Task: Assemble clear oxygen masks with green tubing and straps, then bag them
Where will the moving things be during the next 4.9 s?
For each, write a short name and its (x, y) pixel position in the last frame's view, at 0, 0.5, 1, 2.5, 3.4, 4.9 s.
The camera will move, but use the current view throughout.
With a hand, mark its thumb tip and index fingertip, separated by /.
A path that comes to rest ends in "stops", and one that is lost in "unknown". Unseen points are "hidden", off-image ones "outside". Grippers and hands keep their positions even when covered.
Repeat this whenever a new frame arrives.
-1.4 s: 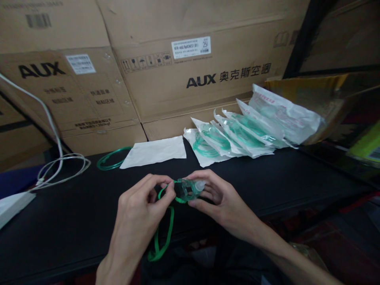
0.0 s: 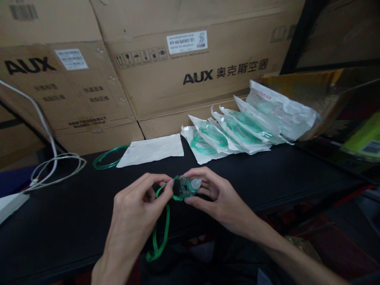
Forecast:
clear oxygen mask with green strap: (185, 187) (188, 187) (187, 190) (187, 194) (186, 174) (192, 180)
left hand: (171, 183)/(171, 184) (168, 181)/(166, 182) (171, 184)/(171, 183) (193, 193)/(191, 181) (180, 185)/(180, 182) (194, 198)/(182, 158)
right hand: (185, 204)/(184, 179) (186, 206)/(184, 180) (186, 207)/(183, 182) (191, 187)/(191, 187) (197, 179)/(192, 159) (188, 191)/(188, 175)

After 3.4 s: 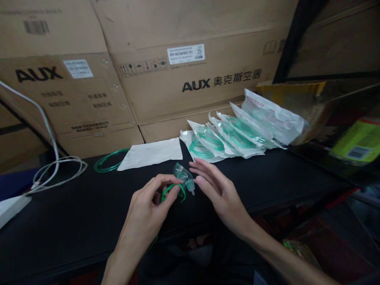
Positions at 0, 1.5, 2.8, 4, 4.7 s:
clear oxygen mask with green strap: (184, 177) (190, 182) (196, 173) (200, 184) (141, 224)
coiled green tubing: (110, 162) (110, 162) (110, 162) (126, 219) (149, 197)
left hand: (178, 187)/(179, 184) (191, 199)/(180, 162) (177, 188)/(181, 184) (131, 184)/(134, 183) (138, 187)/(141, 185)
right hand: (194, 181)/(190, 163) (185, 192)/(186, 177) (187, 184)/(188, 174) (189, 189)/(197, 182) (147, 235)/(139, 224)

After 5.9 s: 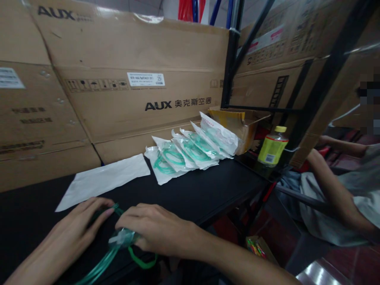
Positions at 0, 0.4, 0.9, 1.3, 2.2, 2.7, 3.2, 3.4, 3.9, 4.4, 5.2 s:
clear oxygen mask with green strap: (123, 238) (152, 201) (150, 193) (148, 195) (147, 203) (145, 205) (143, 206) (142, 207) (139, 207) (138, 206) (145, 200)
coiled green tubing: (104, 249) (83, 249) (95, 241) (100, 239) (97, 242) (98, 241) (100, 240) (99, 241) (95, 245) (96, 244) (107, 243)
left hand: (117, 211)/(117, 207) (127, 206)/(132, 204) (128, 202)/(134, 198) (126, 201)/(133, 196) (128, 206)/(131, 202) (130, 207)/(132, 203) (130, 206)/(130, 207) (127, 206)/(130, 207) (122, 204)/(127, 208) (125, 204)/(126, 205) (125, 204)/(131, 199)
right hand: (132, 235)/(117, 234) (136, 214)/(137, 198) (131, 207)/(144, 200) (130, 209)/(143, 205) (136, 205)/(142, 212) (135, 204)/(141, 214) (133, 204)/(139, 215) (132, 204)/(138, 215) (129, 206)/(136, 216) (128, 199)/(130, 215) (136, 193)/(138, 209)

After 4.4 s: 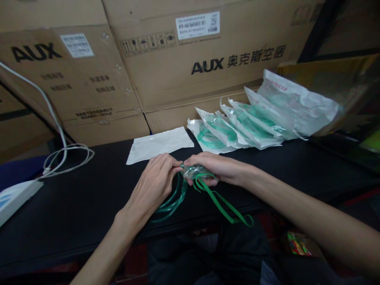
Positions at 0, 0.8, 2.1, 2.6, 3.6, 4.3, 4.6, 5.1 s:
clear oxygen mask with green strap: (193, 172) (200, 168) (194, 152) (189, 154) (169, 148) (164, 160) (168, 152) (178, 147)
coiled green tubing: (167, 196) (170, 197) (162, 203) (168, 196) (176, 192) (175, 204) (179, 194) (188, 188)
left hand: (179, 168)/(180, 169) (180, 168)/(184, 164) (173, 172)/(175, 172) (180, 161)/(186, 154) (168, 159)/(173, 135) (165, 171)/(171, 143) (172, 164)/(174, 134) (180, 155)/(170, 131)
right hand: (184, 164)/(186, 178) (190, 160)/(194, 175) (187, 152)/(191, 157) (186, 151)/(191, 149) (221, 171)/(223, 188) (213, 200)/(220, 218) (205, 159)/(200, 165) (178, 150)/(182, 158)

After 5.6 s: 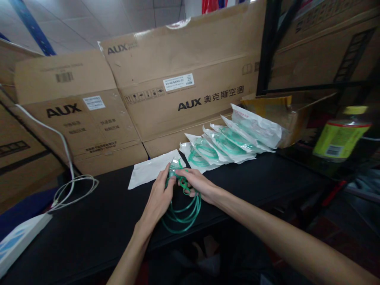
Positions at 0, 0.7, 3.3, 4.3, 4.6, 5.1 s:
clear oxygen mask with green strap: (176, 169) (176, 170) (200, 173) (199, 176) (199, 176) (191, 182)
coiled green tubing: (181, 207) (182, 208) (205, 214) (207, 222) (207, 223) (201, 232)
flat white pouch: (154, 169) (154, 169) (154, 169) (155, 181) (156, 183) (153, 179)
left hand: (174, 176)/(172, 163) (175, 176)/(175, 164) (165, 166)/(165, 159) (178, 191)/(176, 183) (169, 192)/(172, 184) (165, 186)/(165, 185)
right hand: (173, 170)/(176, 178) (173, 171)/(171, 171) (199, 175)/(196, 175) (200, 177)/(195, 179) (200, 177)/(195, 179) (192, 181)/(187, 184)

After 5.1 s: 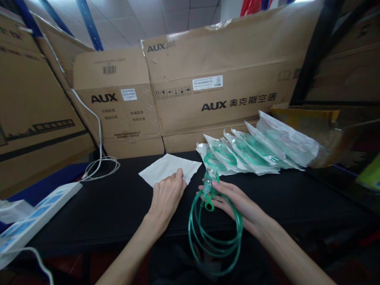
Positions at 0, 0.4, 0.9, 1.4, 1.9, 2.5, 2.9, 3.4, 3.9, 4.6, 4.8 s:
clear oxygen mask with green strap: (210, 182) (200, 179) (197, 186) (193, 188) (193, 182) (192, 180) (189, 179) (186, 178) (182, 177) (178, 177) (179, 178)
coiled green tubing: (215, 232) (202, 227) (201, 237) (196, 227) (195, 219) (191, 218) (191, 220) (191, 214) (196, 210) (194, 202) (192, 204)
flat white pouch: (170, 171) (174, 170) (182, 162) (179, 160) (184, 165) (185, 166) (183, 167) (179, 168) (182, 170) (180, 172) (182, 175)
left hand: (181, 180)/(181, 179) (184, 179)/(186, 175) (190, 178)/(192, 173) (193, 185)/(197, 180) (192, 188)/(195, 187) (196, 193)/(198, 184) (196, 192)/(200, 182) (192, 187)/(194, 185) (198, 190)/(202, 186) stops
right hand: (212, 181)/(205, 183) (202, 181)/(194, 177) (193, 187)/(190, 186) (194, 185)/(199, 180) (202, 186)/(199, 182) (199, 184)/(196, 182) (199, 186)/(197, 184) (210, 191)/(208, 190) (203, 201)/(201, 200) (208, 203)/(216, 183) (202, 222)/(197, 208)

